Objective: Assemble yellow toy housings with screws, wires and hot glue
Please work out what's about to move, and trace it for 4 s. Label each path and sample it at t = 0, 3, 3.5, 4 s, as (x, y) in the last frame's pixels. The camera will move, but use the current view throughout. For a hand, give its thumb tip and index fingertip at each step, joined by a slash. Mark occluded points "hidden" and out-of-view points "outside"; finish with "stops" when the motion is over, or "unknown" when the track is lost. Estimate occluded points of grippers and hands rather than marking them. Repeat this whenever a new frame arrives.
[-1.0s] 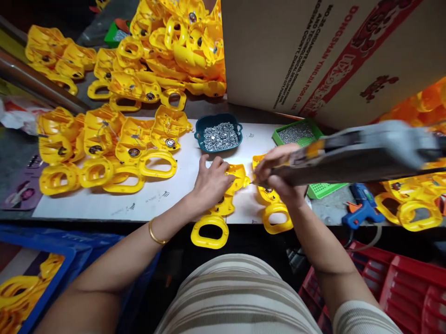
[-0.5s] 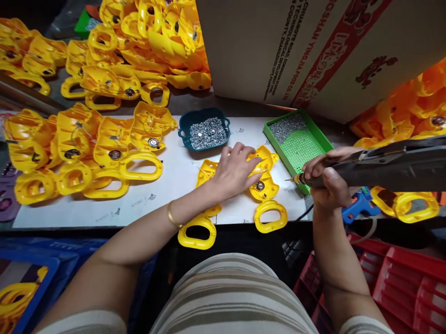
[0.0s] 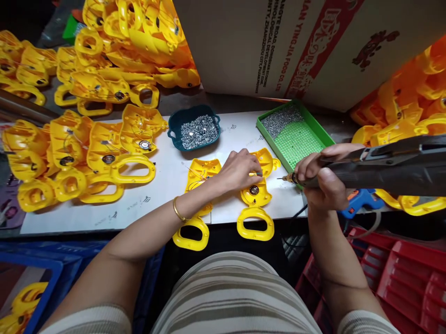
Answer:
grey electric screwdriver: (380, 170) (385, 161) (417, 163) outside
yellow toy housing with ring handle: (256, 192) (271, 188) stops
right hand: (319, 172)/(327, 155) (301, 169)/(293, 158) unknown

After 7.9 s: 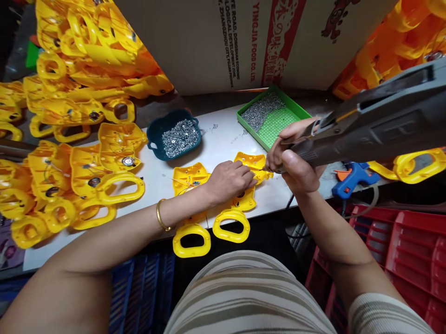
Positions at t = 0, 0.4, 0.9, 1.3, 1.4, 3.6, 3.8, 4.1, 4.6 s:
grey electric screwdriver: (369, 125) (363, 136) (358, 145) (349, 151) (348, 151) hidden hidden hidden (380, 137)
left hand: (255, 178)/(245, 178) (261, 181)/(256, 175) (257, 183)/(260, 180) (251, 180)/(254, 171) (253, 179)/(255, 172) (252, 172)/(247, 178) (253, 173)/(248, 179) (252, 172)/(250, 175) (250, 175)/(246, 176)
right hand: (283, 154)/(286, 135) (298, 160)/(303, 139) (303, 165)/(307, 145) (326, 155)/(323, 140) (320, 154)/(320, 139) unknown

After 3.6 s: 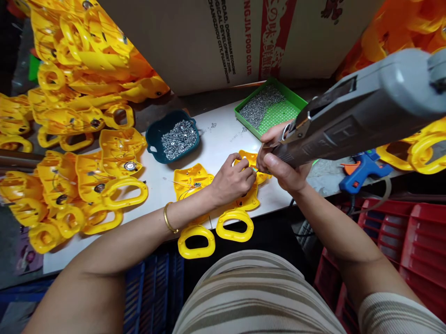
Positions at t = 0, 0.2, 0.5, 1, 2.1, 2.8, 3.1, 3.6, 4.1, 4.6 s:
grey electric screwdriver: hidden hidden hidden (389, 127) (322, 189) (353, 205) (362, 204) (370, 214) (384, 213) (328, 250)
yellow toy housing with ring handle: (194, 205) (194, 205) (194, 205) (194, 205) (198, 208) (218, 190) stops
yellow toy housing with ring handle: (244, 195) (244, 195) (243, 195) (248, 197) (248, 185) stops
left hand: (253, 171)/(249, 177) (253, 172)/(249, 178) (252, 170)/(251, 174) (251, 174)/(247, 175) (207, 227)/(198, 186) (180, 140)/(176, 129) (187, 141)/(186, 138) (172, 133)/(175, 133) (178, 146)/(180, 142) (250, 213)/(250, 214)

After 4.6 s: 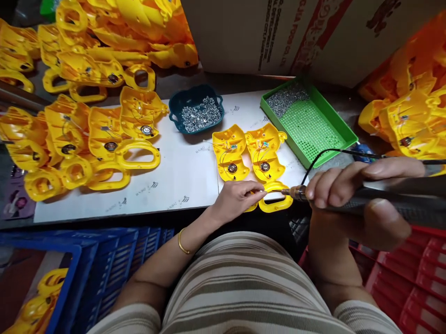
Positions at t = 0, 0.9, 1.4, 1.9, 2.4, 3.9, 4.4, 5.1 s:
grey electric screwdriver: (383, 198) (353, 193) (354, 193) (367, 181) (363, 153) (333, 176) (339, 182) (350, 193)
left hand: (265, 193)/(263, 194) (270, 201)/(268, 189) (266, 197)/(265, 201) (274, 203)/(268, 185) (271, 204)/(283, 195) (229, 140)/(233, 136) (211, 115)/(211, 116) (258, 187)/(256, 186)
right hand: (375, 203)/(377, 176) (319, 202)/(322, 178) (320, 203)/(322, 185) (356, 184)/(358, 166) (308, 160)/(309, 147) (342, 191)/(329, 166) unknown

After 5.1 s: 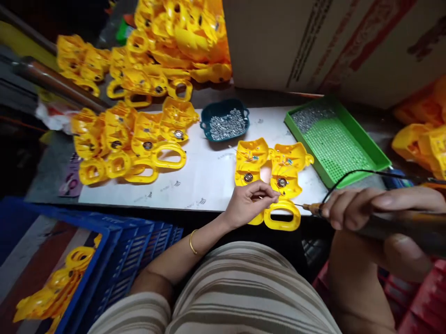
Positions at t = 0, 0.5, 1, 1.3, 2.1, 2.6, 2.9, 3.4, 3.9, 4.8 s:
grey electric screwdriver: (390, 223) (401, 223) (387, 216) (386, 216) (377, 215) (378, 217) (379, 216) (383, 197) (364, 175) (366, 178)
left hand: (277, 199)/(274, 198) (280, 209)/(283, 204) (279, 208)/(287, 185) (278, 208)/(290, 186) (276, 209)/(289, 186) (277, 209)/(288, 186) (276, 210)/(288, 187) (286, 220)/(285, 201) (284, 234)/(295, 210) (285, 232)/(296, 211)
right hand: (397, 234)/(387, 205) (395, 241)/(384, 211) (371, 229)/(362, 198) (369, 225)/(363, 196) (368, 233)/(354, 200) (366, 226)/(352, 198) (352, 223)/(334, 204) (365, 209)/(357, 183) (311, 181)/(319, 164) (296, 196)/(290, 177)

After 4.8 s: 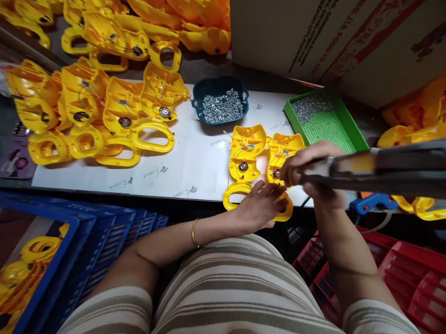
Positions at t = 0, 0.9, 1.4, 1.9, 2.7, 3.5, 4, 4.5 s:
grey electric screwdriver: (380, 172) (374, 204) (375, 205) (376, 206) (381, 204) (366, 195) (346, 161) (345, 166)
left hand: (275, 220)/(287, 201) (227, 116)/(229, 108) (228, 107)/(227, 108) (258, 174)/(258, 169) (268, 198)/(268, 190) (260, 193)/(253, 169) (257, 188)/(242, 156) (256, 188)/(245, 158)
right hand: (301, 187)/(295, 167) (365, 218)/(356, 192) unknown

